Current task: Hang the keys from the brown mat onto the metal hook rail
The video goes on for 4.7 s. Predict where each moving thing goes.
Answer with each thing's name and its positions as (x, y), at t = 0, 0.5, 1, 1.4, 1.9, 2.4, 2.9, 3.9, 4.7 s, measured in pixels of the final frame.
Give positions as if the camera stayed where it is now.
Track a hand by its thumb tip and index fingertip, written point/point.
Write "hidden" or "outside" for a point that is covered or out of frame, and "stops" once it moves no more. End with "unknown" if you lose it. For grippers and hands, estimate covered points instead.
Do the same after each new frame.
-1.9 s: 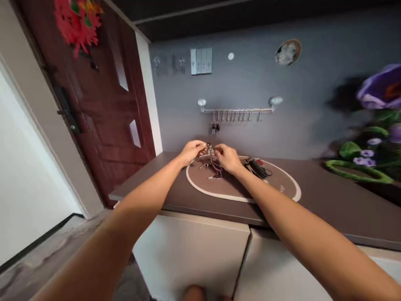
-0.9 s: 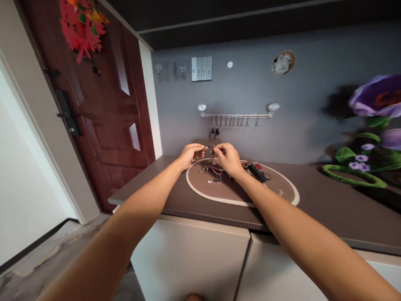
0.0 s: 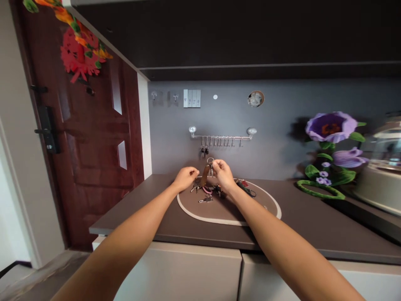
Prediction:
keys with brown leather strap: (207, 171) (210, 163) (208, 155) (208, 156) stops
left hand: (200, 171)/(200, 175) (199, 174)/(199, 179) (199, 174)/(199, 179) (199, 174)/(198, 180) (198, 175)/(198, 180) (198, 176)/(199, 180) (198, 179)/(200, 180) (197, 185)/(198, 187) (195, 174)/(196, 177)
right hand: (213, 161)/(213, 164) (216, 151)/(215, 156) (215, 143)/(214, 145) (214, 146)/(214, 146) (214, 149)/(213, 150) (215, 149)/(213, 150) (213, 162)/(209, 161) (205, 181)/(202, 180) (205, 181)/(202, 182)

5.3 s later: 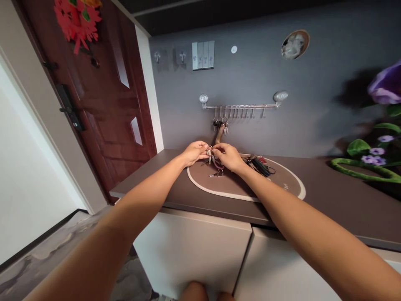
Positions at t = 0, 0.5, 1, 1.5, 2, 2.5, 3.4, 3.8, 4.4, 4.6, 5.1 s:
bunch of silver keys: (210, 156) (212, 156) (213, 154) (228, 136) (230, 123) (230, 126) stops
left hand: (209, 145)/(208, 147) (211, 146)/(211, 148) (213, 145)/(212, 148) (209, 151)/(210, 155) (210, 151)/(210, 156) (210, 151)/(210, 156) (208, 151)/(209, 155) (207, 151)/(209, 153) (212, 161)/(210, 158) (211, 163)/(210, 160) (207, 158)/(207, 162)
right hand: (214, 150)/(212, 150) (214, 149)/(214, 151) (218, 146)/(218, 149) (231, 132)/(232, 133) (234, 119)/(235, 115) (233, 120)/(233, 117) (233, 129)/(232, 127) (227, 139)/(228, 135) (218, 157)/(217, 154) (218, 158)/(216, 157) (218, 157)/(216, 158)

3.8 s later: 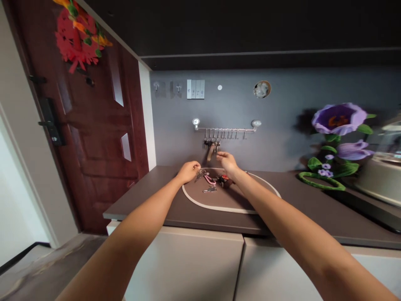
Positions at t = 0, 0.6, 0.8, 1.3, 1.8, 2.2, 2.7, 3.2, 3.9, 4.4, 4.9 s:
keys with pink loop strap: (209, 179) (209, 179) (208, 178) (207, 178) (206, 174) (207, 171) (208, 171) (208, 170) (212, 168) (218, 164) (225, 155)
left hand: (199, 168)/(201, 169) (204, 177)/(202, 174) (203, 178)/(201, 175) (199, 174)/(199, 178) (198, 169)/(199, 172) (199, 162)/(201, 164) (201, 161)/(201, 162) (198, 159)/(200, 160) (206, 165)/(205, 165) (207, 169)/(208, 173) (208, 172)/(208, 177)
right hand: (217, 157)/(217, 154) (209, 173)/(208, 171) (209, 174)/(207, 173) (209, 173)/(207, 174) (208, 172)/(207, 172) (207, 167)/(205, 168) (204, 168)/(204, 168) (208, 162)/(207, 163) (212, 156)/(212, 158) (219, 152)/(219, 155) (226, 143)/(226, 146)

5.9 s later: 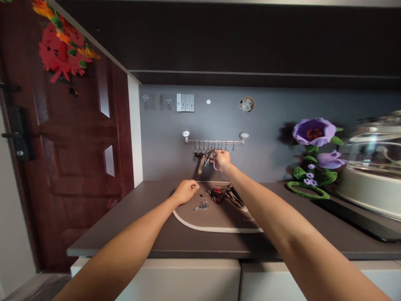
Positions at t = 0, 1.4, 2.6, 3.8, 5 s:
small key with metal clip: (201, 206) (201, 206) (199, 195) (208, 185) (218, 155)
left hand: (198, 187)/(199, 191) (205, 196)/(205, 195) (202, 187)/(201, 188) (208, 177)/(206, 178) (208, 178)/(206, 182)
right hand: (215, 150)/(215, 152) (217, 174)/(217, 170) (208, 190)/(205, 188) (210, 178)/(209, 181) (219, 149)/(219, 150)

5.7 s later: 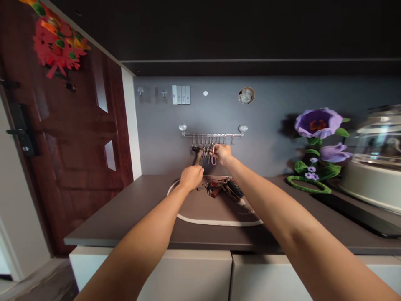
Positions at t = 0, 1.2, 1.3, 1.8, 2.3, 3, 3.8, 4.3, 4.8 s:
key bunch with black-headed key: (202, 187) (202, 187) (202, 187) (202, 187) (205, 187) (202, 186) (206, 182) (208, 179) (211, 177)
left hand: (203, 170)/(201, 173) (206, 178)/(208, 179) (206, 179)/(208, 179) (205, 182)/(208, 181) (204, 185)/(205, 186) (200, 180)/(200, 184) (202, 169)/(202, 169) (204, 165)/(203, 165) (209, 165)/(207, 166)
right hand: (215, 145)/(215, 145) (216, 152)/(216, 151) (216, 153)/(216, 151) (215, 162)/(214, 160) (214, 175)/(210, 172) (213, 176)/(209, 175) (212, 175)/(208, 171) (210, 169)/(208, 167) (213, 167)/(211, 168)

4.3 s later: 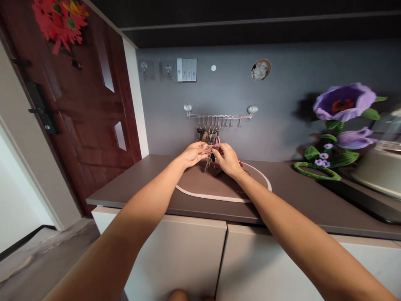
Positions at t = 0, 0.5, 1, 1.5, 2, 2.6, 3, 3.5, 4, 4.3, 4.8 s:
key bunch with black-headed key: (211, 158) (214, 156) (220, 144) (224, 134) (224, 134) (224, 139) stops
left hand: (208, 146)/(207, 146) (213, 146)/(211, 147) (209, 147)/(210, 148) (212, 156)/(213, 160) (212, 157)/(212, 160) (212, 158)/(212, 160) (214, 159)/(214, 162) (215, 160)/(216, 162) (224, 172)/(218, 173) (223, 176)/(215, 174) (217, 160)/(213, 163)
right hand: (214, 150)/(212, 148) (217, 148)/(215, 149) (224, 138)/(224, 141) (226, 128)/(227, 127) (226, 127)/(227, 127) (225, 132)/(225, 132) (224, 132)/(225, 132) (228, 133)/(230, 131) (234, 156)/(233, 151) (232, 160)/(229, 157) (236, 158)/(231, 155)

